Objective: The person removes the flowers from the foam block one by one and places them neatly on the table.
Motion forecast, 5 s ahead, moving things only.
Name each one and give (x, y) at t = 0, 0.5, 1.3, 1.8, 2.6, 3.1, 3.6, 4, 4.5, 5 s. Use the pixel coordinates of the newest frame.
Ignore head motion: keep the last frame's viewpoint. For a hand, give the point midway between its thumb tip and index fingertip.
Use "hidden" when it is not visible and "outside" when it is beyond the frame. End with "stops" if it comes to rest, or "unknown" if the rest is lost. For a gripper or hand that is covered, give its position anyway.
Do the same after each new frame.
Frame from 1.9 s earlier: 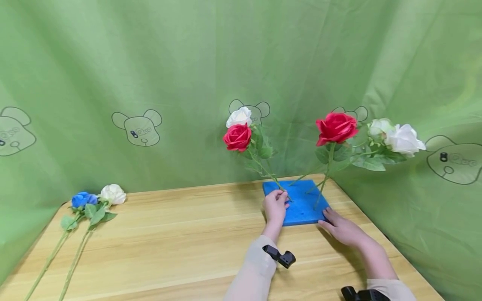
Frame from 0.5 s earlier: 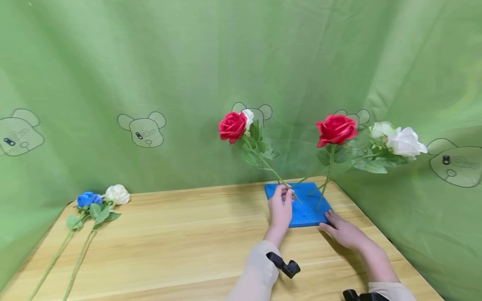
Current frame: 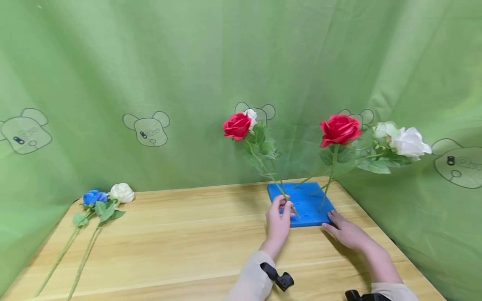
red artificial rose: (258, 158) (240, 163) (220, 169) (216, 175) (194, 185) (178, 190) (162, 200) (146, 214) (137, 221) (133, 224)
left hand: (302, 199) (288, 205) (262, 211) (251, 221) (223, 234) (206, 239) (184, 252) (168, 262) (156, 265) (142, 259)

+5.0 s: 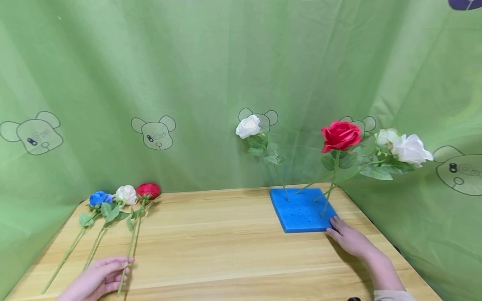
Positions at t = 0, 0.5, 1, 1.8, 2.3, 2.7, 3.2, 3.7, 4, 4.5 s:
left hand: (145, 260) (141, 262) (130, 264) (127, 234) (158, 207) (185, 196) (211, 187) (243, 180) (260, 180) (279, 184)

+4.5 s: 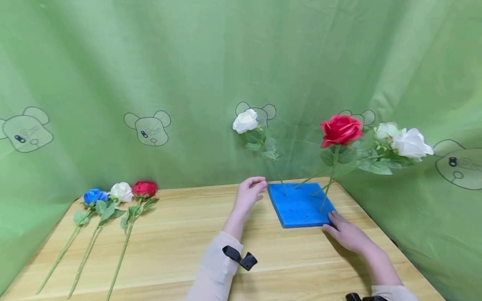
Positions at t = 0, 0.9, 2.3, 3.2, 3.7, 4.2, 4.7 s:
white artificial rose: (265, 145) (265, 145) (263, 151) (256, 153) (251, 153) (251, 154) (255, 149)
left hand: (277, 180) (293, 184) (297, 187) (295, 185) (294, 187) (290, 191) (292, 193)

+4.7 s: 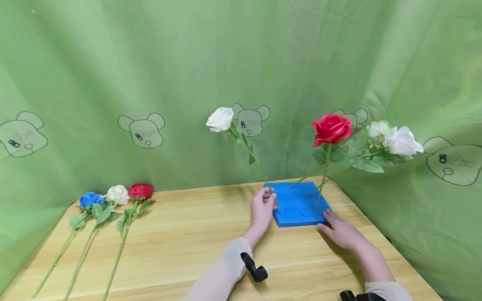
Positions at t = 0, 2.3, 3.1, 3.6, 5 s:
white artificial rose: (249, 150) (225, 158) (208, 175) (195, 193) (165, 219)
left hand: (287, 192) (250, 213) (225, 232) (209, 245) (181, 262)

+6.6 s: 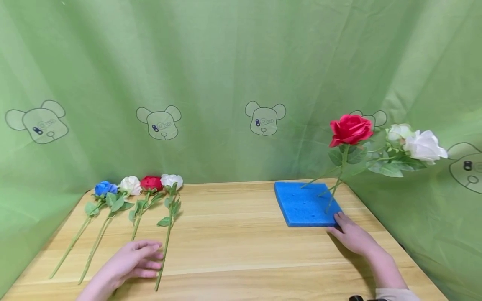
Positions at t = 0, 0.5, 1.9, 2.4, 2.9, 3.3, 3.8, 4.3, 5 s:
left hand: (174, 244) (192, 222) (267, 187) (293, 188) (307, 188) (314, 189) (331, 194) (341, 200) (341, 202)

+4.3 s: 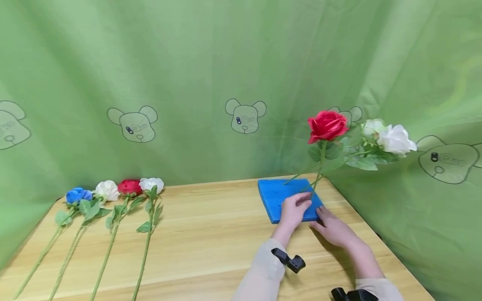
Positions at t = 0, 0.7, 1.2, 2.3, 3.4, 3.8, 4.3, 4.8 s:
red artificial rose: (322, 156) (316, 157) (303, 158) (283, 156) (281, 156) (279, 156) (271, 158) (255, 159)
left hand: (322, 195) (322, 196) (319, 195) (313, 193) (304, 200) (296, 203) (284, 204) (269, 207)

